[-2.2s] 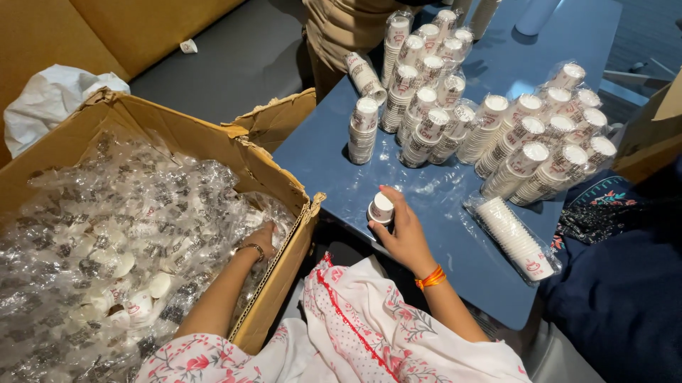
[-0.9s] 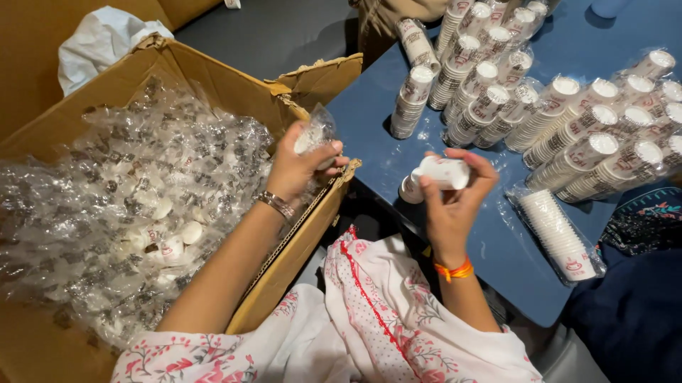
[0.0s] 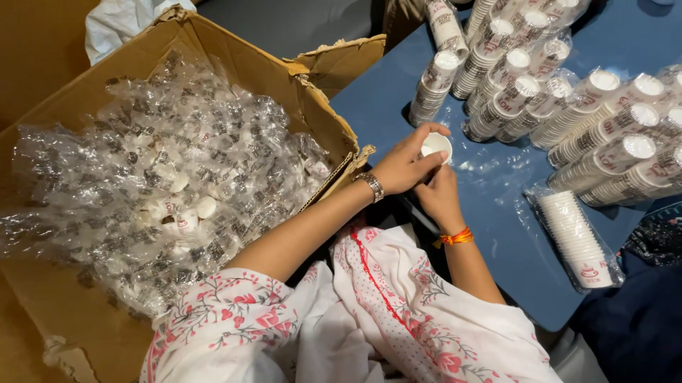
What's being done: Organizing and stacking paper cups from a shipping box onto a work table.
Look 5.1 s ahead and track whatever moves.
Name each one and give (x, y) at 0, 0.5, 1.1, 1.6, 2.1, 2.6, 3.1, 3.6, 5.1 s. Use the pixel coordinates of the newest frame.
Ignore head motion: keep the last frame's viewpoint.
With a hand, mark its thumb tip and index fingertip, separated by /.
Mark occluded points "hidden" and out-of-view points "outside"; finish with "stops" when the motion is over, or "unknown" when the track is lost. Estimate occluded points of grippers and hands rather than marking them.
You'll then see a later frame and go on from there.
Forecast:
stack of white paper cups: (430, 165) (440, 164) (420, 153) (404, 144) (405, 146) (405, 145) (404, 145) (402, 145) (400, 139)
white paper cup with red print: hidden hidden hidden hidden (236, 166) (271, 155) (339, 134) (404, 139) hidden
left hand: (444, 156)/(443, 133) (452, 175)/(433, 149) (442, 150)/(447, 107) (224, 197)/(220, 182) (233, 181)/(226, 168) (240, 181)/(235, 174) (318, 125)/(340, 137) (395, 155)/(390, 119) (211, 174)/(200, 170)
right hand: (416, 175)/(424, 155) (413, 179)/(423, 155) (401, 147)/(423, 131) (395, 156)/(407, 138) (389, 157)/(406, 142) (389, 159)/(406, 145) (338, 181)/(390, 127) (391, 152)/(419, 111) (385, 152)/(407, 125)

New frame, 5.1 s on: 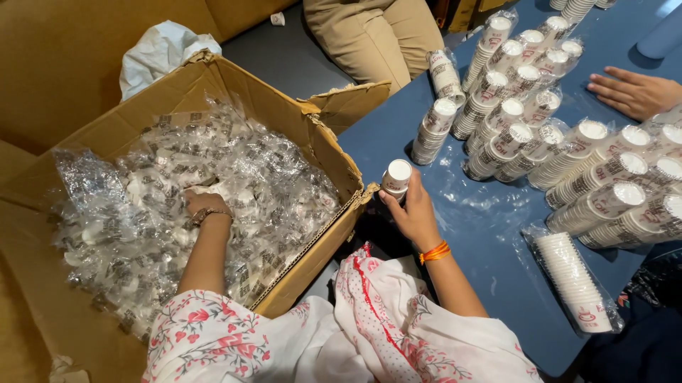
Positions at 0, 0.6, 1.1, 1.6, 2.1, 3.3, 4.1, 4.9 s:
stack of white paper cups: (395, 180) (398, 181) (404, 178) (415, 171) (413, 171) (410, 171) (412, 179) (409, 180)
few nested paper cups: hidden (271, 139) (446, 185) (418, 161) hidden hidden hidden hidden
left hand: (218, 209)/(208, 206) (287, 148)/(266, 132) (417, 202)/(423, 168) (400, 195)/(401, 144) (396, 196)/(400, 144) (422, 183)/(402, 154) (410, 204)/(411, 146) (408, 178)/(400, 172)
right hand: (382, 192)/(402, 167) (384, 192)/(409, 163) (415, 199)/(467, 161) (400, 187)/(420, 161) (397, 190)/(415, 159) (404, 188)/(416, 165) (400, 188)/(413, 168) (398, 192)/(410, 169)

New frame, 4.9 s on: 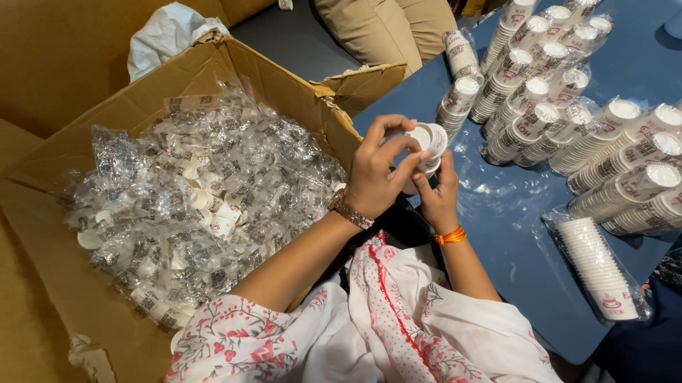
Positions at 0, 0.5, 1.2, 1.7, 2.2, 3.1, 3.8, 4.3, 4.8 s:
stack of white paper cups: (424, 160) (420, 165) (424, 164) (420, 165) (447, 165) (463, 157) (463, 157) (463, 157) (448, 158)
white paper cup: (417, 139) (342, 196) (342, 196) (342, 196) (342, 196) (342, 196) (342, 196) (342, 196) hidden
clear plastic sleeve: hidden hidden hidden hidden (340, 81) (432, 222) (465, 267) (439, 191) (466, 117)
left hand: (424, 156)/(415, 150) (321, 140)/(318, 138) (331, 138)/(328, 127) (314, 187)/(326, 177) (319, 85)/(317, 79) (431, 189)/(423, 186) (456, 197)/(468, 151) (461, 161)/(463, 164) (437, 122)/(428, 144)
right hand: (411, 172)/(425, 149) (411, 169)/(425, 151) (414, 169)/(428, 154) (408, 171)/(425, 150) (434, 172)/(463, 146) (491, 185)/(494, 175) (475, 187)/(487, 156) (504, 148)/(510, 139) (471, 128)/(471, 126)

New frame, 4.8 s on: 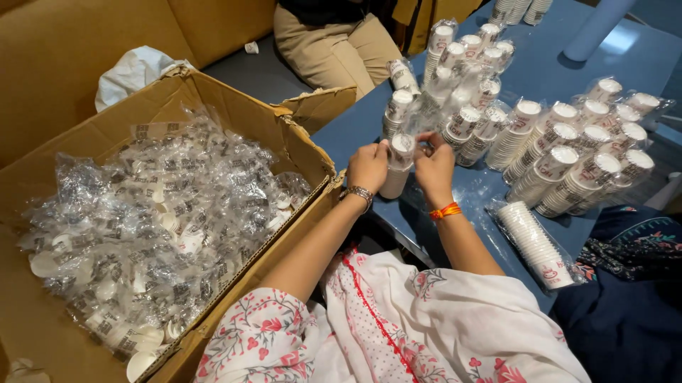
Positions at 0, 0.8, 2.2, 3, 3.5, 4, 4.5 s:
stack of white paper cups: (397, 167) (435, 147) (427, 214) (426, 227) (415, 214) (420, 212) (425, 174)
clear plastic sleeve: (410, 133) (437, 143) (424, 221) (424, 231) (412, 216) (418, 214) (423, 174)
left hand: (386, 138)/(382, 159) (391, 159)/(398, 171) (399, 156)/(401, 159) (415, 178)/(411, 177) (387, 163)/(382, 163) (426, 204)/(405, 171) (410, 183)/(412, 165)
right hand: (416, 141)/(416, 140) (418, 168)/(416, 161) (426, 156)/(426, 152) (421, 161)/(421, 152) (397, 178)/(400, 153) (418, 168)/(422, 146) (433, 157)/(431, 146)

